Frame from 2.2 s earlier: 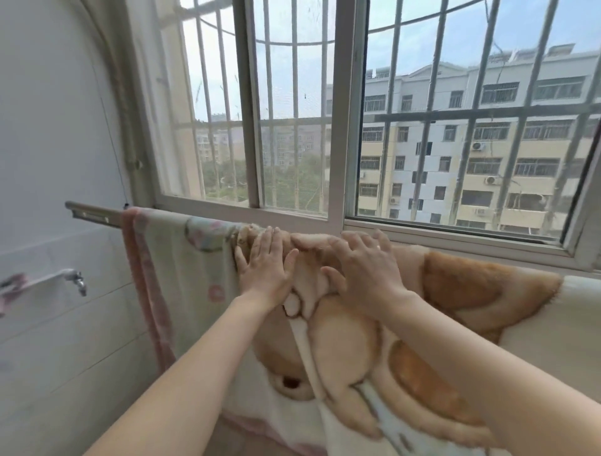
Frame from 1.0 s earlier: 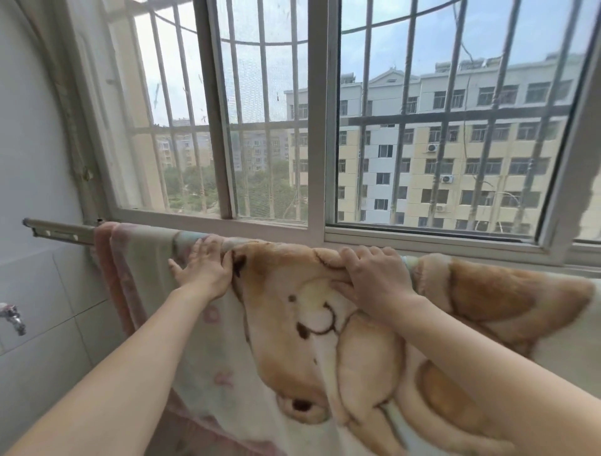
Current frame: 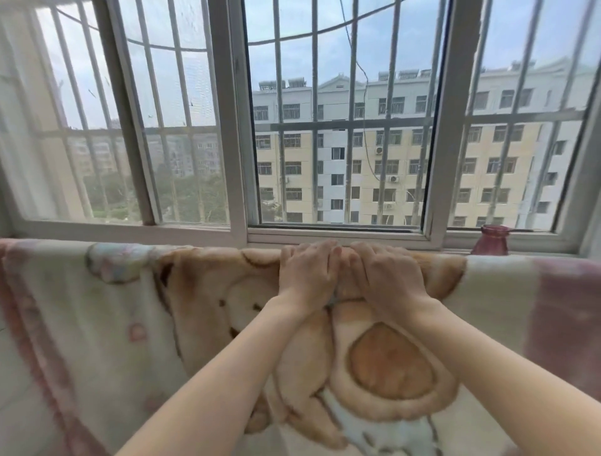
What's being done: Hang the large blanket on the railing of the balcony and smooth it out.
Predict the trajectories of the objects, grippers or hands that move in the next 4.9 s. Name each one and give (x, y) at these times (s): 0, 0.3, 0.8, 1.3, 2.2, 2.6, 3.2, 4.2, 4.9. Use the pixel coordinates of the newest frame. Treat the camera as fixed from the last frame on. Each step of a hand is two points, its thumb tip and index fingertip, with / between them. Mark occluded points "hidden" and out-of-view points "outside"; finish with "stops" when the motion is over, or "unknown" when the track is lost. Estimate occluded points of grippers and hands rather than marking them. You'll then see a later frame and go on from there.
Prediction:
bear-print blanket with pink border: (305, 357) (305, 366) (306, 378) (310, 380) (314, 395) (320, 410) (355, 436) (300, 441) (257, 392)
left hand: (337, 248)/(338, 248) (323, 251)/(315, 261) (342, 242)/(335, 252) (457, 299)/(458, 261) (538, 388)/(505, 319) (493, 374)/(491, 316) (510, 403)/(507, 336) (355, 422)/(349, 350) (334, 319)/(331, 265)
right hand: (349, 254)/(355, 254) (370, 264)/(385, 270) (414, 278)/(423, 269) (515, 329)/(512, 277) (561, 384)/(542, 339) (576, 405)/(542, 376) (575, 454)/(537, 416) (424, 402)/(406, 359) (372, 295)/(376, 258)

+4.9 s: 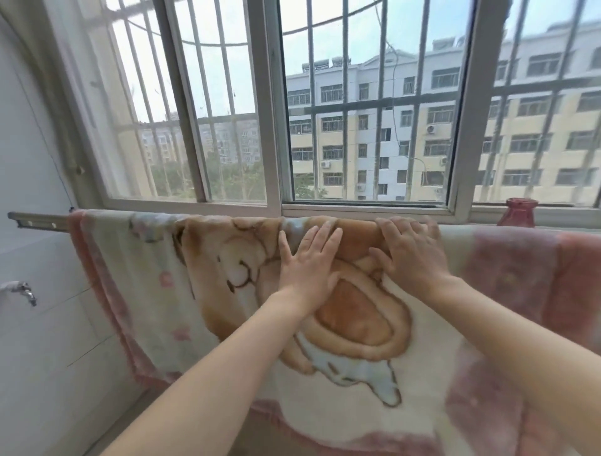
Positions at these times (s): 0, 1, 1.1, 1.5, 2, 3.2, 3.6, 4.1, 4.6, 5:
bear-print blanket with pink border: (277, 315) (302, 295) (298, 294) (291, 295) (268, 300) (251, 298) (249, 298) (242, 296) (210, 288) (181, 287)
left hand: (339, 266)/(338, 224) (456, 223)/(455, 219) (454, 217)/(451, 211) (444, 216)/(430, 230) (355, 215)/(346, 224) (248, 242)/(242, 212) (184, 241)/(192, 210) (170, 238)/(170, 210) (124, 238)/(128, 210) (100, 234)/(105, 210)
right hand: (371, 249)/(378, 220) (489, 226)/(494, 229) (487, 217)/(492, 220) (461, 232)/(488, 243) (371, 247)/(379, 222) (243, 241)/(255, 223) (189, 238)/(196, 215) (165, 233)/(175, 219) (127, 227)/(142, 215) (105, 228)/(121, 214)

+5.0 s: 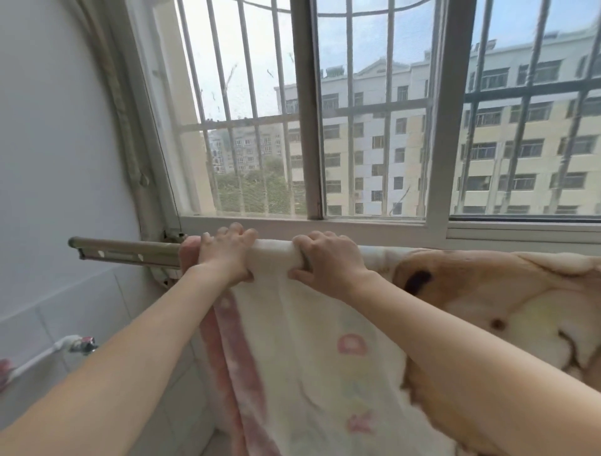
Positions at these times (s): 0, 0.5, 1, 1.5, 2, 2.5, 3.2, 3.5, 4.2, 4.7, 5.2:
bear-print blanket with pink border: (451, 376) (428, 368) (443, 358) (450, 348) (456, 348) (466, 351) (465, 351) (461, 358) (479, 378) (514, 387) (573, 400)
left hand: (253, 275)/(254, 238) (214, 246)/(232, 243) (239, 228)/(243, 225) (266, 252)/(265, 225) (286, 259)/(286, 224) (311, 251)/(303, 217) (284, 225)/(290, 220) (314, 237)/(294, 240) (285, 232)/(282, 243) (270, 231)/(265, 242) (350, 237)/(345, 242)
right hand: (286, 270)/(298, 245) (268, 261)/(274, 247) (300, 235)/(297, 216) (316, 246)/(328, 234) (326, 239)/(335, 232) (356, 212)/(363, 215) (337, 230)/(353, 234) (318, 232)/(342, 241) (328, 254)/(361, 255) (380, 252)/(411, 257) (402, 251)/(422, 255)

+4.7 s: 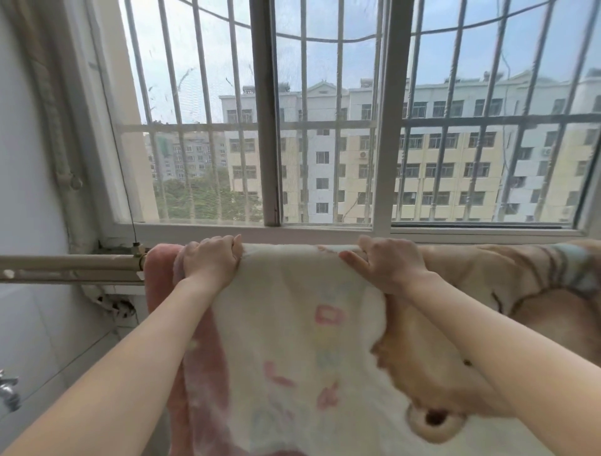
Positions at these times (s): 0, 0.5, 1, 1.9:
bear-print blanket with pink border: (451, 357) (491, 361) (548, 371) (583, 380)
left hand: (235, 235)/(229, 247) (315, 239)/(309, 244) (382, 263)/(368, 257) (391, 258)/(389, 241)
right hand: (342, 252)/(367, 256) (360, 250)/(376, 254) (411, 251)/(417, 258) (426, 248)/(425, 250)

